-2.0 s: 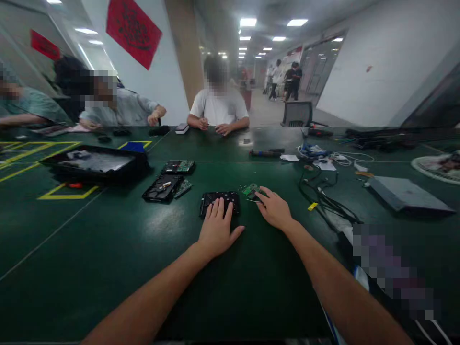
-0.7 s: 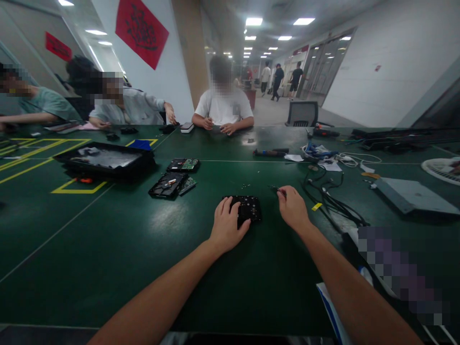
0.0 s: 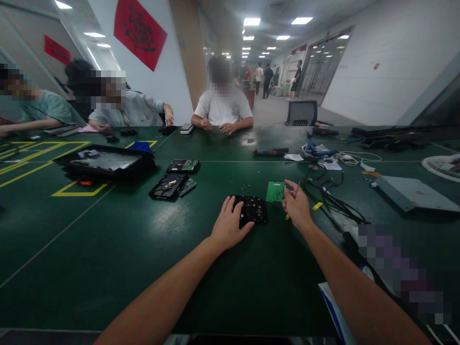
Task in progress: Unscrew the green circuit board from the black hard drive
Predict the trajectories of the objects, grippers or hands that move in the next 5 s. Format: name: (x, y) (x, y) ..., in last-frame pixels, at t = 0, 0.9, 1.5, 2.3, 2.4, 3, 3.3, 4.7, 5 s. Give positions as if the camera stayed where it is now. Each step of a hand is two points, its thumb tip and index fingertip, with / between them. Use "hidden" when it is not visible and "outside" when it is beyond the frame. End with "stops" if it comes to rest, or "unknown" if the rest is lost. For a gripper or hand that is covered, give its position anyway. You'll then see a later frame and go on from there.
green circuit board: (275, 192) (260, 205) (260, 206) stops
yellow and black screwdriver: (291, 206) (280, 213) (280, 213) (280, 215) (279, 215) (279, 214) (279, 214) (283, 192) (285, 192)
left hand: (251, 222)/(244, 201) (252, 224)/(253, 208) stops
right hand: (285, 188)/(285, 180) (265, 204)/(266, 193) (265, 205)/(266, 198) (264, 205)/(264, 199) (263, 205)/(263, 199) (260, 208)/(262, 197) (260, 209)/(262, 198) (278, 195)/(279, 188) (278, 191)/(282, 184)

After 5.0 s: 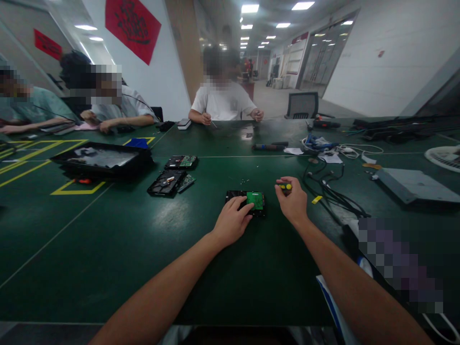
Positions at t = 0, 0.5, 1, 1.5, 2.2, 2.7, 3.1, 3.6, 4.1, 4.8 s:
yellow and black screwdriver: (285, 187) (292, 183) (290, 182) (289, 185) (286, 205) (285, 207) (286, 209) (286, 212) (290, 214) (290, 213)
small silver screw: (239, 182) (239, 182) (239, 182) (241, 184) (248, 181) (268, 188) (267, 189) (267, 193) (269, 199) (266, 195)
left hand: (250, 216)/(255, 204) (242, 204)/(246, 197) (239, 185)/(241, 184) (242, 184)/(240, 185) (248, 183)/(245, 185) (270, 187)/(269, 191) (268, 189)/(269, 194) (242, 196)/(243, 190) (244, 199)/(245, 193) (248, 203)/(251, 198)
right hand: (277, 185)/(281, 178) (281, 181)/(288, 174) (281, 181)/(287, 174) (281, 183)/(288, 169) (272, 188)/(275, 184) (269, 190)/(270, 188) (268, 190)/(269, 191) (268, 191)/(269, 192) (269, 197)/(270, 197) (265, 194)/(267, 195)

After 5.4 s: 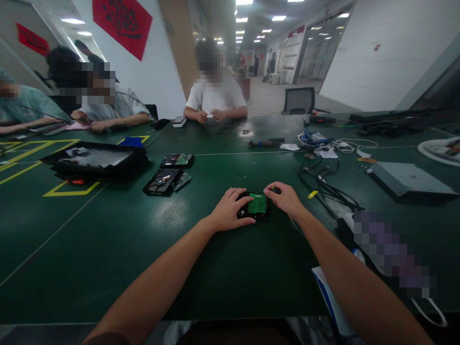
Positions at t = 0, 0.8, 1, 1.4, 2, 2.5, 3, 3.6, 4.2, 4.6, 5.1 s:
black hard drive: (249, 206) (249, 207) (250, 205) (249, 206) (256, 204) (258, 202) (259, 202) (262, 204) (263, 204) (265, 204) (267, 205)
yellow and black screwdriver: (287, 208) (278, 195) (279, 194) (278, 198) (287, 206) (290, 204) (283, 189) hidden hidden hidden (291, 176)
left hand: (254, 223)/(255, 198) (249, 225)/(254, 197) (247, 218)/(249, 197) (250, 229)/(247, 201) (256, 229)/(260, 199) (249, 218)/(243, 194) (257, 219)/(251, 196) (257, 218)/(257, 199) (258, 218)/(258, 205) (257, 218)/(257, 205) (261, 217)/(259, 204)
right hand: (265, 190)/(265, 191) (266, 191)/(266, 192) (267, 192)/(267, 195) (264, 200)/(266, 202) (267, 190)/(267, 191) (273, 190)/(273, 192) (274, 185)/(273, 185) (265, 192)/(263, 194) (264, 193)/(263, 195) (268, 194)/(263, 192) (286, 175)/(285, 160)

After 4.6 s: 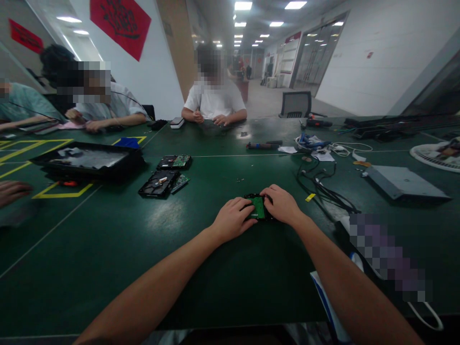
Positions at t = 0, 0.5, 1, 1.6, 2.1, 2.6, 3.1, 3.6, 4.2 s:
green circuit board: (254, 208) (255, 207) (254, 207) (247, 201) stops
yellow and black screwdriver: hidden (290, 179) (289, 162) (269, 159) (263, 163) (261, 168) (259, 170) stops
left hand: (256, 221)/(256, 208) (260, 220)/(257, 207) (258, 219)/(259, 207) (250, 211)/(252, 201) stops
right hand: (266, 196)/(262, 195) (284, 178)/(284, 163) (282, 160)/(284, 147) (264, 152)/(268, 146) (261, 160)/(260, 153) (258, 165)/(256, 159) (256, 168)/(255, 162) stops

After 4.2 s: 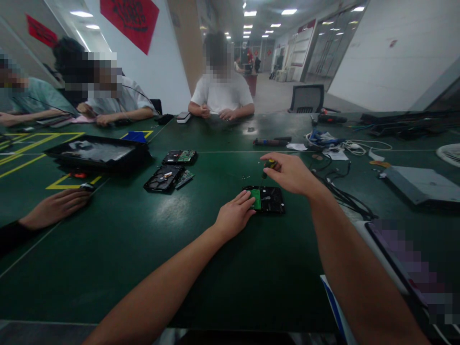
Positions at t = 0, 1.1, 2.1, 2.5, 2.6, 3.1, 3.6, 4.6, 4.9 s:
right hand: (267, 168)/(260, 159) (262, 167)/(268, 161) (263, 167)/(268, 162) (263, 168)/(271, 164) (263, 168)/(271, 164) (264, 166)/(264, 162) (265, 160)/(261, 159) (263, 159)/(263, 163) (267, 159)/(260, 162)

